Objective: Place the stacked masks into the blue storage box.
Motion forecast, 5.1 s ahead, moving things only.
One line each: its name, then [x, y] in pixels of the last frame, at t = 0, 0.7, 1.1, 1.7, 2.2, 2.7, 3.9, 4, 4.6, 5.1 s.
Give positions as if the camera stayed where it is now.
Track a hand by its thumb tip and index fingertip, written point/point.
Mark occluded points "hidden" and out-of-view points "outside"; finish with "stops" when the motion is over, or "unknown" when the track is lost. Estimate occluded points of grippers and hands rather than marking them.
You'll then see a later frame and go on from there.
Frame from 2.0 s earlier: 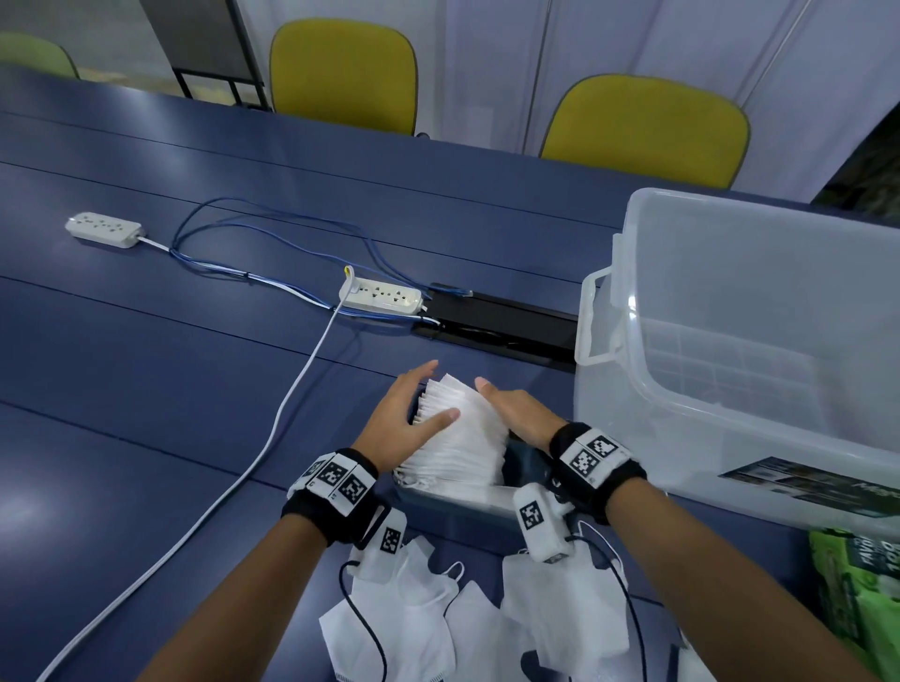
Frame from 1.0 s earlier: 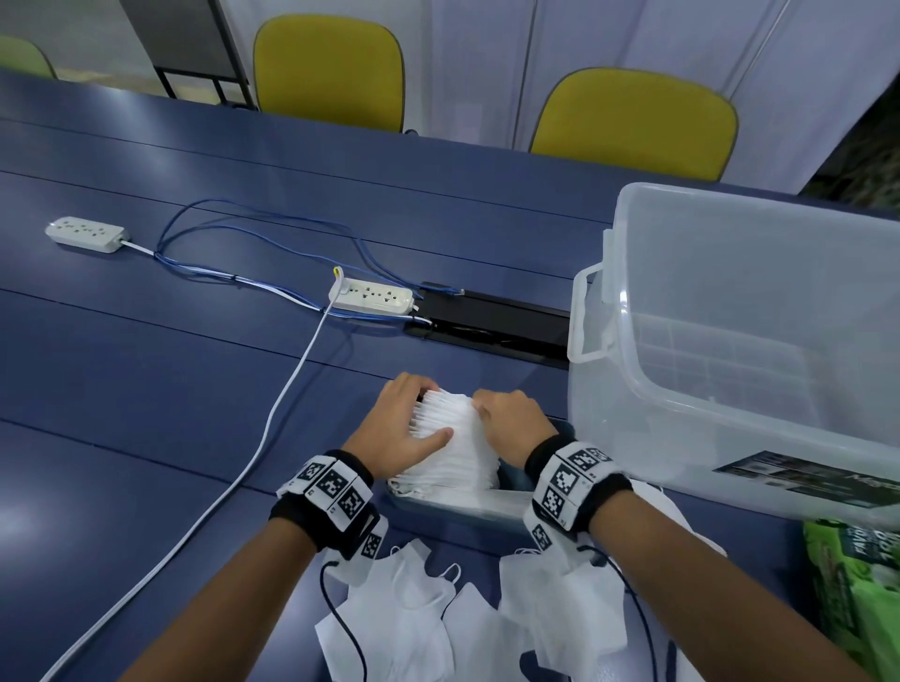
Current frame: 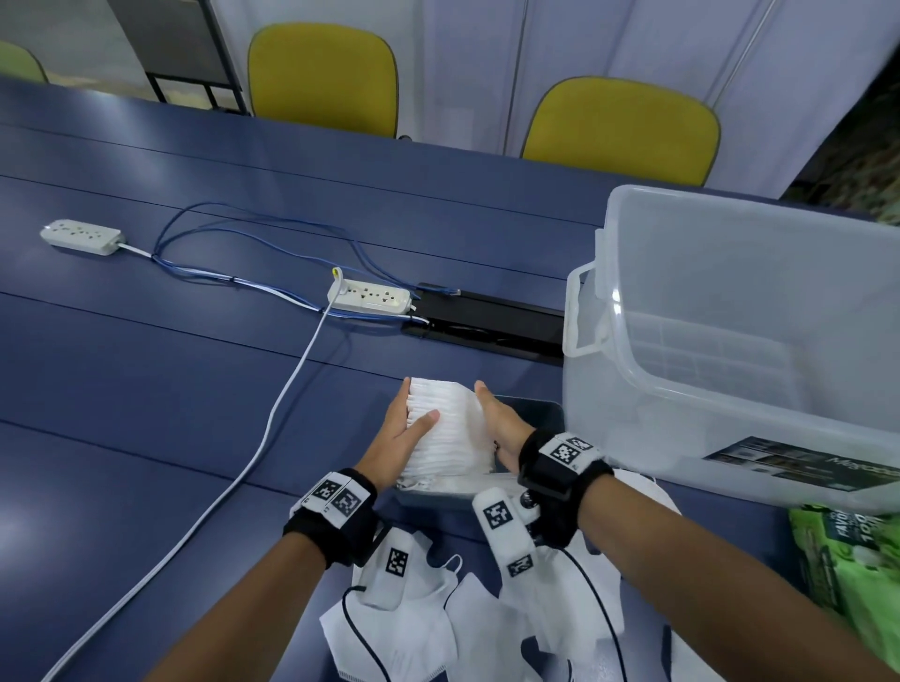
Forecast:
small bunch of white masks: hidden [677, 576] [687, 560] [714, 595] [730, 617] [618, 549] [763, 617] [772, 632] outside [645, 623]
white folded mask: [647, 492] [647, 492] [647, 492] [647, 492] [647, 492] [638, 531] [741, 634] hidden hidden hidden
left hand: [443, 406]/[415, 375] [454, 435]/[440, 390] [551, 572]/[569, 548] [658, 567]/[656, 527] [677, 573]/[674, 559] [580, 548]/[593, 512] [715, 600]/[720, 556] [707, 601]/[723, 551] [789, 643]/[777, 626] [585, 569]/[608, 539]
right hand: [473, 372]/[458, 411] [588, 468]/[570, 461] [681, 611]/[695, 565] outside/[719, 656] [727, 673]/[749, 643] [646, 535]/[664, 508] [759, 590]/[764, 592] [766, 608]/[781, 608] [737, 622]/[747, 615] outside

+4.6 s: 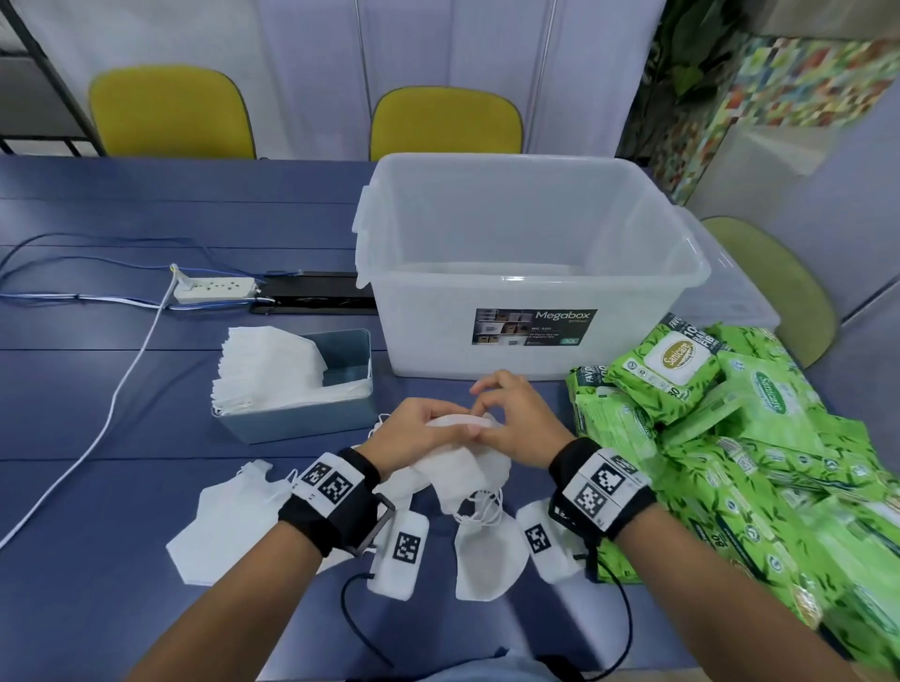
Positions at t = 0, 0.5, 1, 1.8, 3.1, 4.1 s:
small bunch of white masks: [464, 464] [380, 440] [366, 450] [365, 539] [373, 419] [413, 416]
white folded mask: [488, 555] [482, 553] [466, 529] [373, 512] hidden hidden
white folded mask: [401, 489] [401, 489] [401, 489] [401, 489] [434, 441] [475, 440]
left hand: [478, 426]/[482, 424] [367, 435]/[379, 406] [351, 446]/[373, 436] [379, 516]/[378, 509] [357, 464]/[345, 400] [386, 411]/[390, 413]
right hand: [460, 432]/[471, 427] [531, 596]/[500, 568] [488, 537]/[472, 521] [383, 524]/[371, 495] [422, 412]/[441, 433] [462, 402]/[461, 419]

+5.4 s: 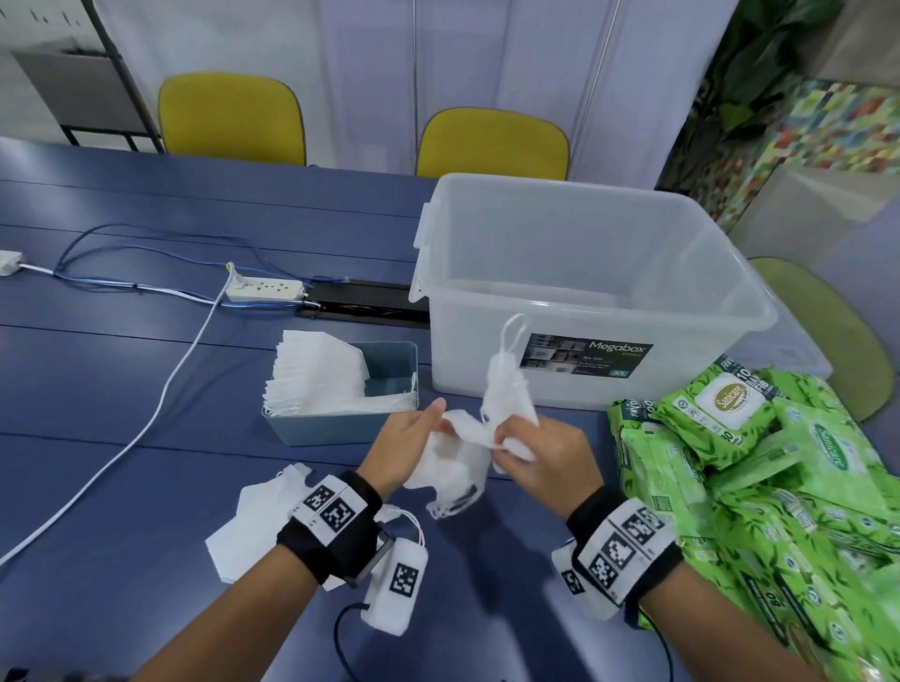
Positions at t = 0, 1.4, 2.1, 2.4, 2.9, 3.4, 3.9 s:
small bunch of white masks: [458, 453] [454, 403] [491, 453] [478, 439] [454, 427] [476, 435] [478, 454]
white folded mask: [508, 401] [515, 449] hidden hidden hidden hidden hidden
left hand: [442, 397]/[462, 433] [427, 398]/[455, 392] [515, 448]/[503, 415] [484, 419]/[483, 427] [430, 412]/[465, 400] [456, 388]/[465, 402] [489, 396]/[489, 429]
right hand: [497, 448]/[503, 441] [512, 413]/[521, 447] [497, 403]/[514, 440] [503, 391]/[483, 431] [532, 415]/[524, 423] [513, 415]/[520, 404] [480, 404]/[483, 407]

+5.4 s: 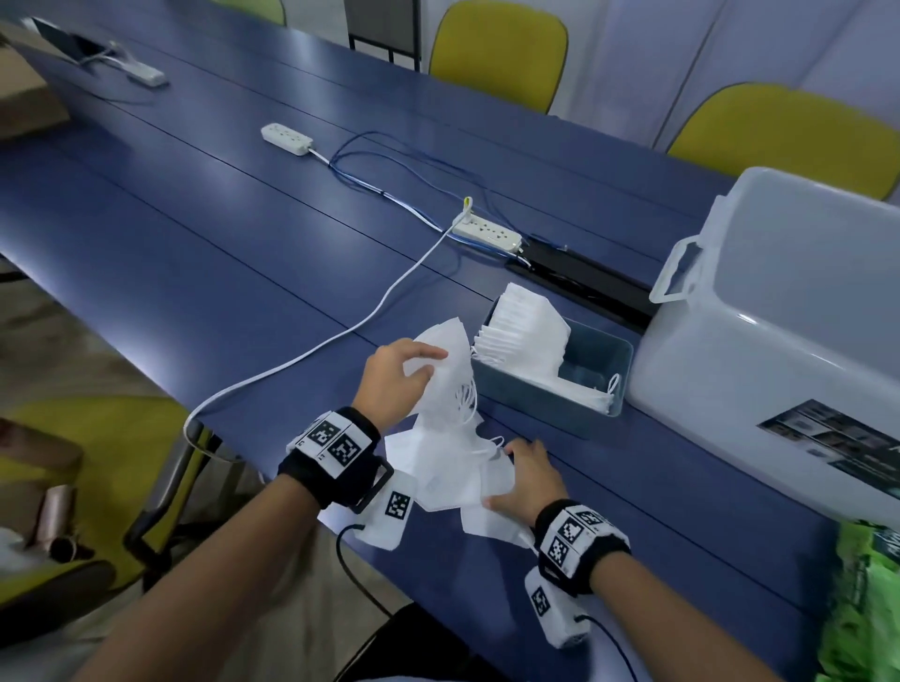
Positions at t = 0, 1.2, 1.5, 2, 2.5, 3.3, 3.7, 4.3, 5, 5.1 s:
small bunch of white masks: [443, 373] [489, 376] [457, 350] [439, 350] [513, 376] [674, 451] [733, 460] [726, 466] [695, 489] [693, 487]
white folded mask: [443, 464] [443, 464] [446, 459] [455, 459] [612, 435] hidden hidden hidden hidden hidden
left hand: [425, 366]/[446, 354] [485, 363]/[488, 350] [455, 341]/[456, 310] [438, 339]/[435, 292] [505, 353]/[518, 346] [679, 426]/[699, 415] [736, 411]/[716, 349] [698, 469]/[707, 405] [688, 454]/[679, 443] [682, 445]/[665, 446]
right hand: [483, 499]/[504, 453] [512, 422]/[515, 408] [482, 434]/[483, 419] [466, 439]/[475, 423] [611, 438]/[627, 420] [683, 492]/[698, 462] [731, 474]/[756, 452] [709, 488]/[758, 452] [724, 488]/[769, 439] [729, 489]/[770, 445]

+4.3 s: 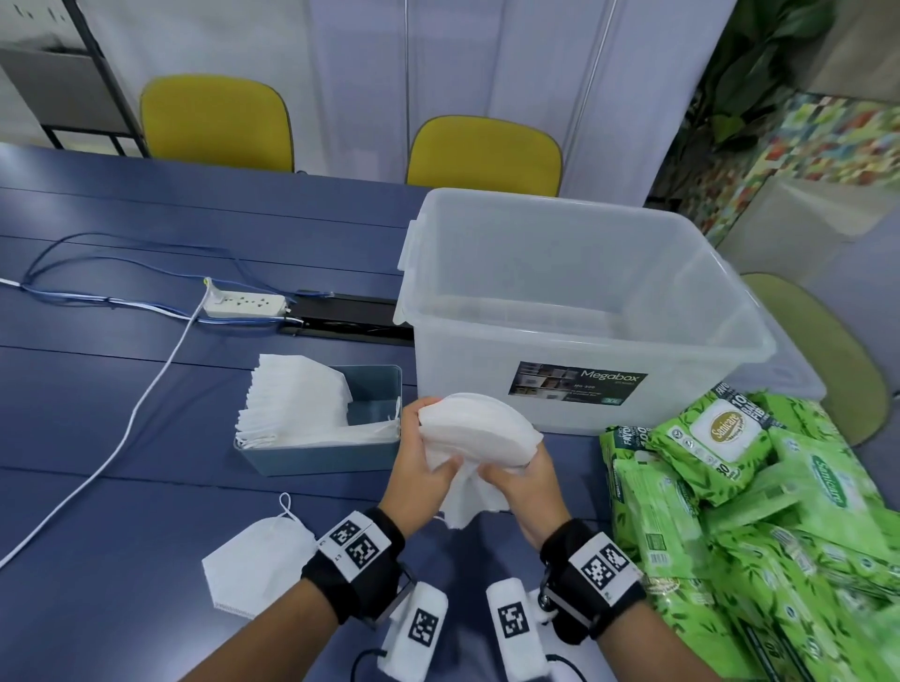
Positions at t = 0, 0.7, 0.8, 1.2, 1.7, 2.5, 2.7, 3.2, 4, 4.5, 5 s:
small bunch of white masks: [477, 447] [462, 479] [461, 478] [471, 468] [486, 469] [484, 515] [498, 479] [491, 473] [484, 494] [479, 491] [480, 467]
left hand: [458, 461]/[442, 404] [449, 451]/[439, 445] [443, 445]/[429, 453] [450, 426]/[443, 449] [471, 498]/[463, 470] [473, 506]/[483, 475] [483, 480]/[487, 452] [476, 461]/[471, 440] [501, 474]/[487, 444] [484, 493]/[491, 446] [487, 467]/[468, 423]
right hand: [474, 472]/[497, 423] [478, 469]/[498, 409] [486, 466]/[501, 413] [494, 440]/[473, 451] [494, 475]/[514, 411] [497, 498]/[497, 478] [502, 477]/[510, 462] [499, 483]/[515, 447] [492, 465]/[494, 455] [490, 466]/[490, 448] [496, 473]/[514, 438]

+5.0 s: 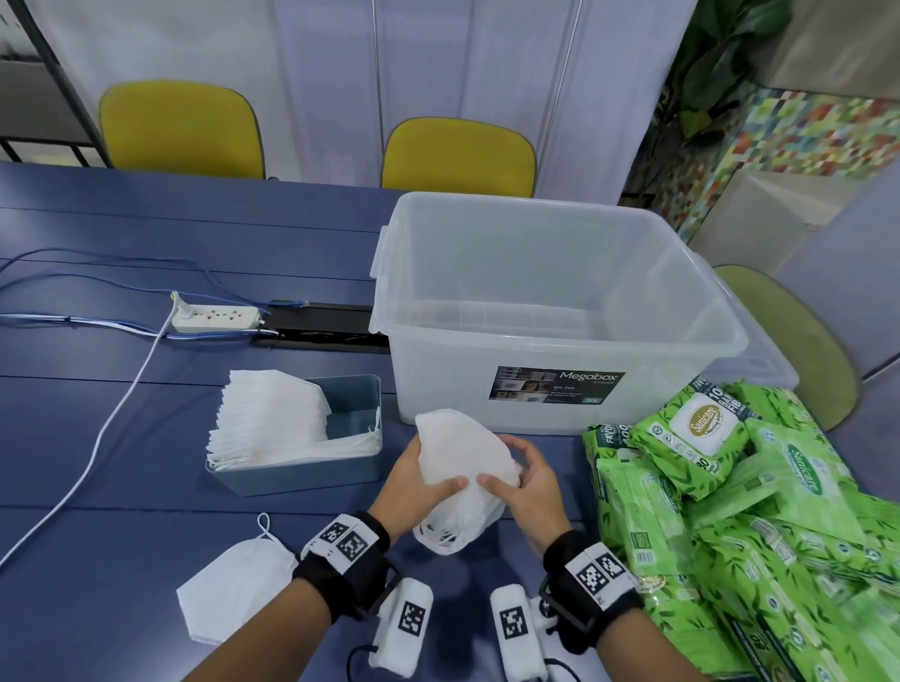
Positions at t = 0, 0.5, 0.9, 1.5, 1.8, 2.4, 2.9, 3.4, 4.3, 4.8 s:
small bunch of white masks: [461, 475] [482, 449] [492, 451] [491, 471] [489, 476] [464, 499] [453, 436] [456, 424] [445, 456] [383, 436]
left hand: [469, 475]/[448, 431] [479, 482]/[468, 438] [484, 494]/[481, 450] [480, 473]/[473, 465] [475, 486]/[468, 476] [476, 469]/[473, 407] [453, 430]/[431, 394] [445, 423]/[431, 394] [425, 441]/[439, 430] [371, 423]/[388, 413]
right hand: [478, 481]/[495, 443] [478, 483]/[482, 449] [491, 465]/[497, 442] [525, 458]/[502, 441] [509, 463]/[501, 456] [473, 479]/[473, 440] [471, 430]/[478, 405] [468, 429]/[483, 395] [458, 434]/[455, 424] [377, 487]/[381, 443]

